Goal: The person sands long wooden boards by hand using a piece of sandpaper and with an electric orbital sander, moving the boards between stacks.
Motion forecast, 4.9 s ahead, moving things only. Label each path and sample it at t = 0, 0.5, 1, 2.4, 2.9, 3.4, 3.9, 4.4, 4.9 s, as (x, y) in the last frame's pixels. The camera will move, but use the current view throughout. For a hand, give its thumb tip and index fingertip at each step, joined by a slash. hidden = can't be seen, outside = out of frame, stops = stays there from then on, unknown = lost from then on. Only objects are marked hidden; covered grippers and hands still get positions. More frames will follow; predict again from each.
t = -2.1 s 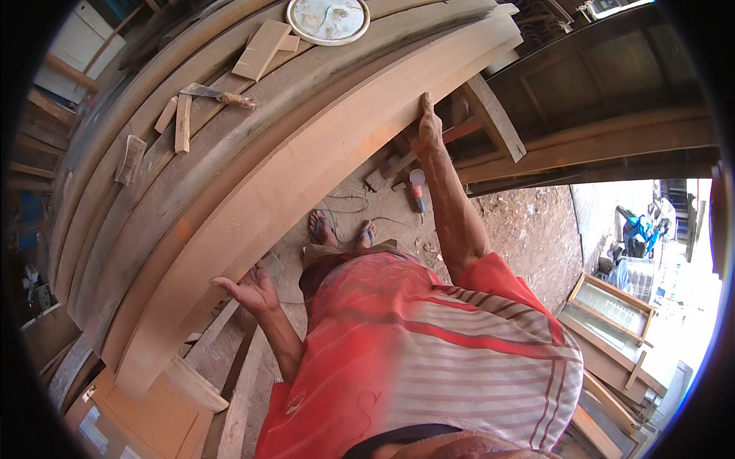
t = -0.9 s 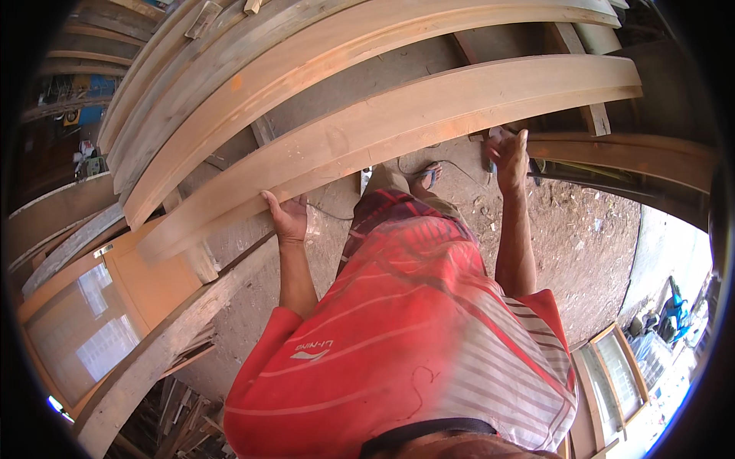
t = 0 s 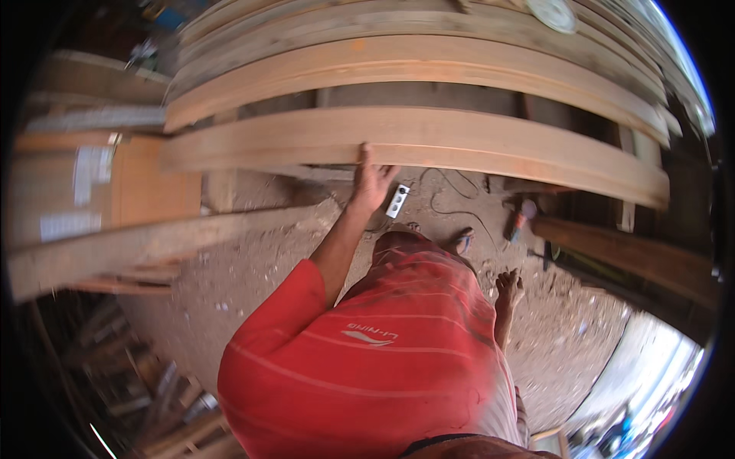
long smooth wooden board: (419, 138) (424, 145) (420, 122) stops
red and black electric sander: (521, 221) (521, 221) (521, 221) (521, 221) (522, 213) (551, 223) (576, 237) (505, 204) (488, 168)
left hand: (356, 147)/(370, 143) (350, 157)/(361, 152) (423, 180)/(419, 183) (457, 120)/(461, 84) (446, 98)/(423, 69) (485, 149)/(498, 109) (525, 285)/(525, 252) (489, 266)/(492, 244) (501, 224)/(501, 204)
right hand: (516, 267)/(510, 267) (565, 169)/(550, 168) (510, 218)/(503, 224) (492, 249)/(494, 254) (506, 226)/(515, 228) (501, 249)/(501, 243) (564, 245)/(549, 217) (511, 211)/(494, 204) (496, 147)/(487, 159)

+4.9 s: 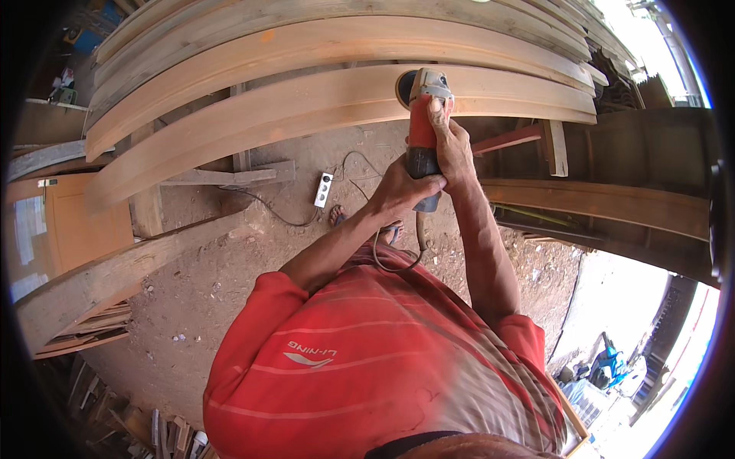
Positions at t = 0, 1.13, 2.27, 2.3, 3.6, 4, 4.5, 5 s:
red and black electric sander: (424, 129) (387, 98) (480, 106) (490, 109) (533, 120) (586, 128) (592, 126) (596, 135)
left hand: (441, 183)/(438, 165) (392, 98)/(404, 97) (316, 109)/(329, 109) (320, 107)/(330, 107) (271, 147)/(281, 138) (264, 154)/(269, 143) stops
right hand: (430, 108)/(419, 123) (368, 100)/(377, 95) (467, 93)/(469, 105) (476, 93)/(477, 106) (532, 113)/(530, 120) (589, 113)/(583, 119) (594, 109)/(590, 117) (599, 119)/(594, 127)

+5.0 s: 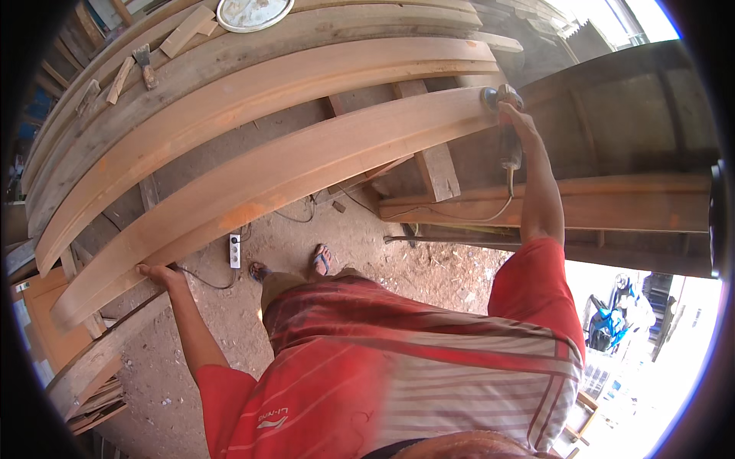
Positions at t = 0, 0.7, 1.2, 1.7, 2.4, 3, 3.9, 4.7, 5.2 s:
red and black electric sander: (508, 120) (499, 123) (477, 113) (507, 116) (488, 114) (497, 132) (442, 124) (387, 137) (375, 141)
right hand: (502, 102)/(502, 112) (492, 109)/(492, 118) (475, 103)/(478, 109) (500, 96)/(500, 106) (482, 99)/(482, 104) (488, 121)/(488, 128) (427, 112)/(435, 112) (367, 127)/(382, 133) (353, 138)/(373, 142)

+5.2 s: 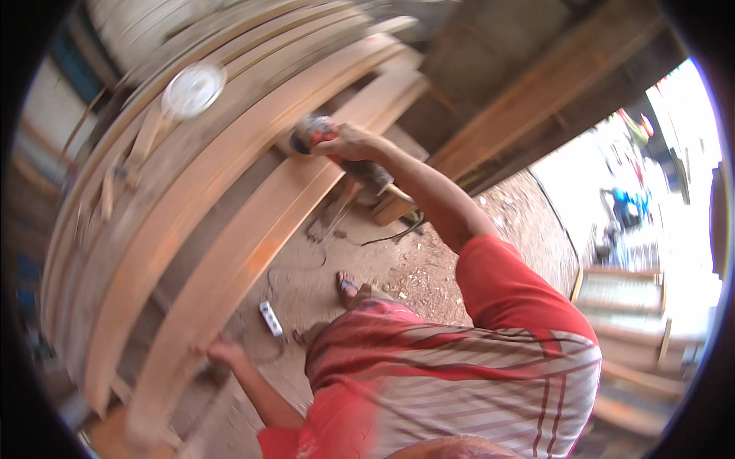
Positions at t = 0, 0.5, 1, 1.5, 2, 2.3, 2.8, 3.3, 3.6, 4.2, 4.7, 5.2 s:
red and black electric sander: (335, 147) (427, 87) (350, 125) (276, 216) (393, 99) (430, 80) (362, 155) (299, 205) (275, 228) (169, 386) (236, 275) (186, 337)
left hand: (190, 347)/(195, 334) (189, 358)/(189, 346) (195, 353)/(195, 335) (197, 345)/(201, 335) (197, 355)/(201, 345) (198, 361)/(198, 349) (195, 353)/(199, 340) (226, 394)/(237, 384) (261, 432)/(269, 425) (233, 405)/(240, 405) (260, 433)/(270, 435) (252, 425)/(260, 427)
right hand: (318, 153)/(334, 150) (405, 78)/(410, 86) (342, 127)/(353, 129) (262, 224)/(281, 216) (380, 96)/(389, 100) (414, 75)/(420, 84) (344, 157)/(359, 160) (276, 209)/(295, 203) (252, 232)/(268, 221) (164, 398)/(172, 378) (211, 281)/(233, 265) (174, 345)/(178, 323)

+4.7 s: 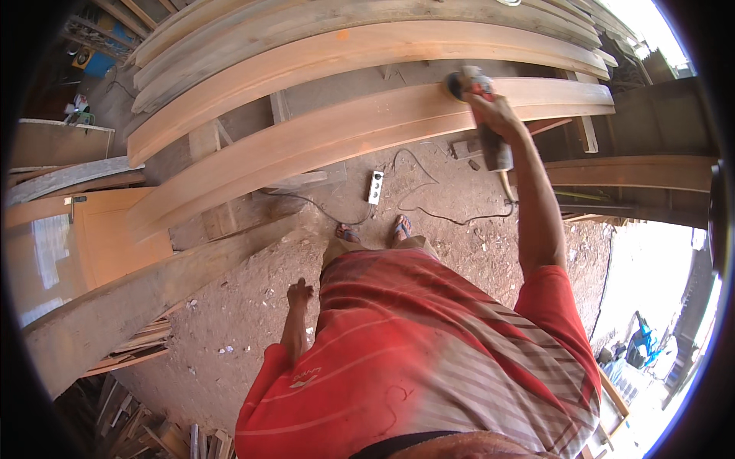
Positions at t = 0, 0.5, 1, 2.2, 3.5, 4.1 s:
red and black electric sander: (482, 111) (395, 118) (484, 123) (427, 140) (422, 109) (259, 172)
left hand: (301, 275)/(307, 284) (305, 261)/(308, 269) (289, 282)/(297, 289) (311, 256)/(313, 261) (341, 188)/(349, 192) (258, 165)/(280, 152)
right hand: (467, 98)/(474, 105) (380, 114)/(390, 104) (464, 109)/(471, 121) (417, 139)/(429, 142) (406, 105)/(415, 111) (261, 180)/(263, 164)

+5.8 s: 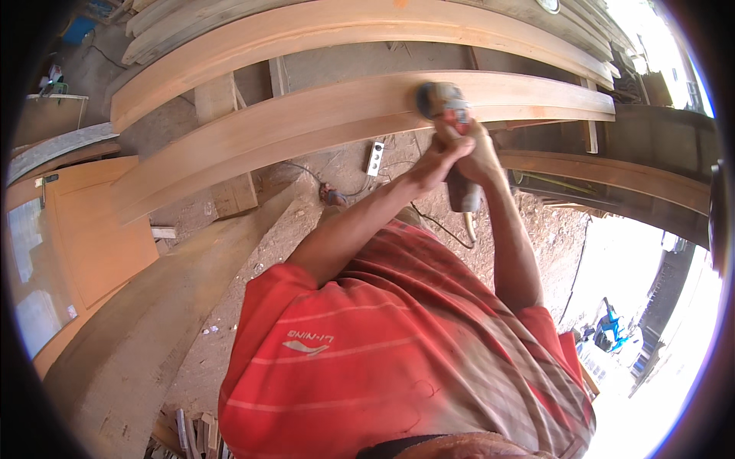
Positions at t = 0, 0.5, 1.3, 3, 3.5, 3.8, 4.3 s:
red and black electric sander: (451, 132) (395, 122) (430, 112) (576, 114) (614, 122) (617, 120) (612, 116)
left hand: (468, 143)/(464, 124) (409, 129)/(409, 116) (312, 114)/(299, 102) (413, 108)/(378, 87) (459, 111)/(444, 81) stops
right hand: (439, 131)/(446, 131) (389, 130)/(412, 120) (425, 110)/(433, 108) (574, 106)/(570, 115) (615, 109)/(611, 115) (618, 107)/(614, 114) (612, 107)/(608, 111)

